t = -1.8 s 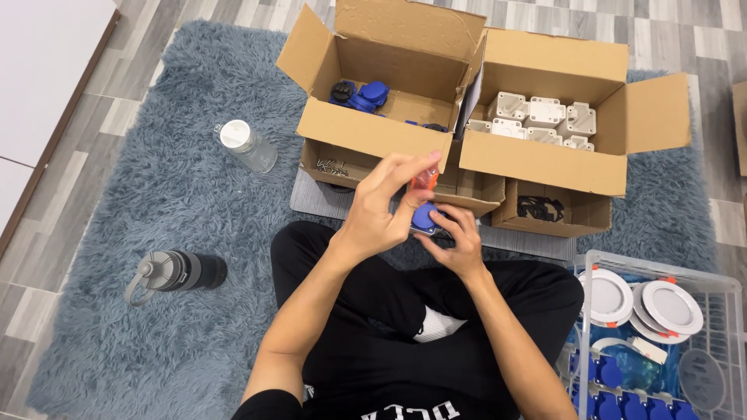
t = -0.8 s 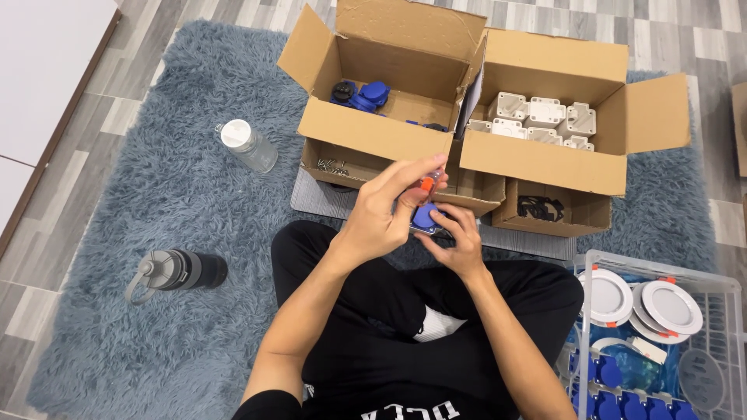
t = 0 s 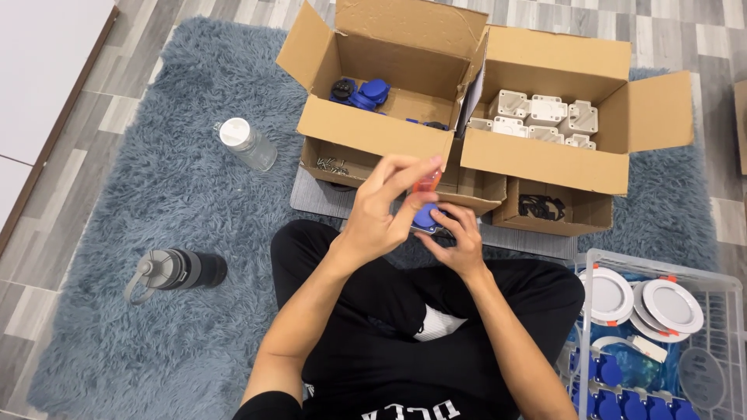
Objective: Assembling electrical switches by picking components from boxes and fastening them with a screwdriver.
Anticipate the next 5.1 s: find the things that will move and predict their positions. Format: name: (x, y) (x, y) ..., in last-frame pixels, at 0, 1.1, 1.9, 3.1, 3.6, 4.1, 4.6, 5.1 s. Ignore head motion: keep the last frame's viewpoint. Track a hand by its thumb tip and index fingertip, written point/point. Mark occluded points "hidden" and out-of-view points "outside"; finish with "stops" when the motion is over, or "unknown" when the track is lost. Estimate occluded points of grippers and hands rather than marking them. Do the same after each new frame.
orange-handled screwdriver: (427, 183) (423, 188) (281, 141) (257, 200) (329, 255) (338, 258) (349, 251) (350, 245)
left hand: (438, 195)/(444, 163) (433, 205)/(439, 159) (301, 150)/(229, 127) (254, 198)/(169, 208) (325, 258)/(262, 232) (339, 261)/(276, 234) (350, 253)/(289, 225) (350, 247)/(290, 220)
right hand: (419, 229)/(432, 211) (420, 229)/(432, 213) (416, 229)/(428, 210) (413, 233)/(430, 208) (431, 276)/(423, 258) (430, 282)/(428, 271) (442, 281)/(442, 272) (439, 279)/(440, 274)

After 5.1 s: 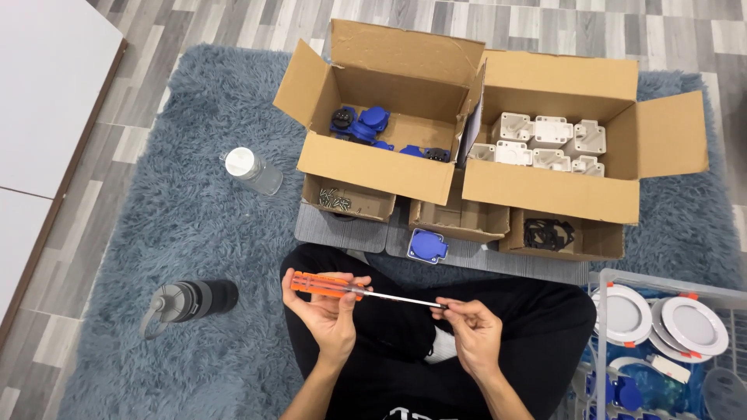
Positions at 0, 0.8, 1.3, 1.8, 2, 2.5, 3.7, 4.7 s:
orange-handled screwdriver: (355, 291) (293, 265) (322, 239) (353, 211) (371, 207) (410, 200) (415, 235) (443, 237)
left hand: (354, 292)/(294, 269) (297, 266)/(209, 264) (337, 243)/(259, 220) (373, 221)/(318, 181) (393, 218)/(355, 176) (426, 206)/(426, 176) (434, 227)/(433, 202) (462, 237)/(460, 213)
right hand: (447, 313)/(448, 309) (403, 262)/(403, 252) (406, 261)/(408, 255) (411, 256)/(417, 260) (411, 255)/(418, 260) (415, 259)/(421, 263) (415, 272)/(423, 280) (418, 268)/(426, 278)

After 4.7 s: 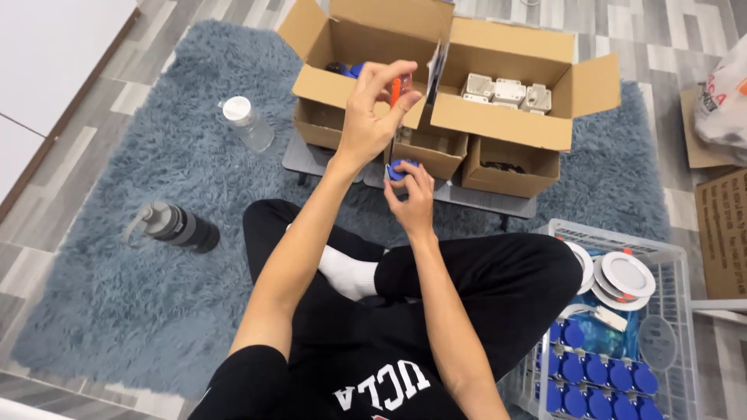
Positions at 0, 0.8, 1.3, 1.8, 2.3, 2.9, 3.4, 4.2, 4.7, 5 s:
orange-handled screwdriver: (399, 96) (377, 112) (376, 105) (381, 105) (382, 106) (379, 102) (379, 105) (385, 91) (384, 99) (378, 103)
left hand: (415, 98)/(412, 70) (377, 104)/(391, 85) (382, 106)/(393, 84) (385, 110)/(393, 88) (381, 110)/(390, 82) (385, 115)/(388, 81) (391, 112)/(391, 81) (382, 94)/(395, 70) (394, 110)/(397, 78) (384, 106)/(392, 80)

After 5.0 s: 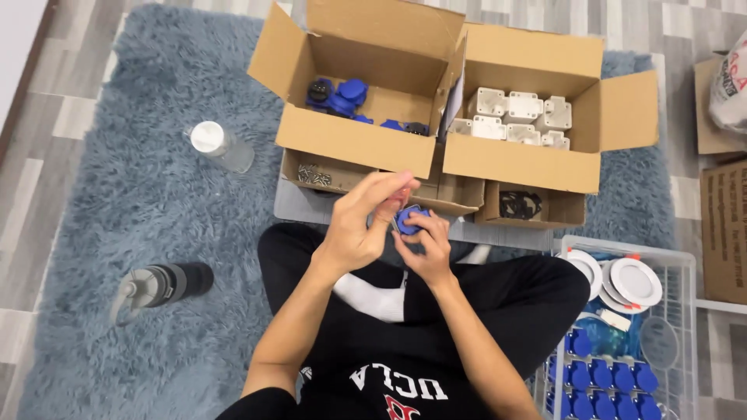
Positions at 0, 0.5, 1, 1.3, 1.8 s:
orange-handled screwdriver: (400, 198) (403, 203) (391, 211) (368, 251) (385, 319)
left hand: (407, 198)/(418, 173) (407, 216)/(416, 179) (404, 221)/(408, 190) (377, 256)/(378, 241) (380, 328)/(394, 329)
right hand: (395, 229)/(406, 240) (395, 235)/(405, 244) (393, 241)/(403, 247) (393, 242)/(404, 247) (393, 237)/(426, 213)

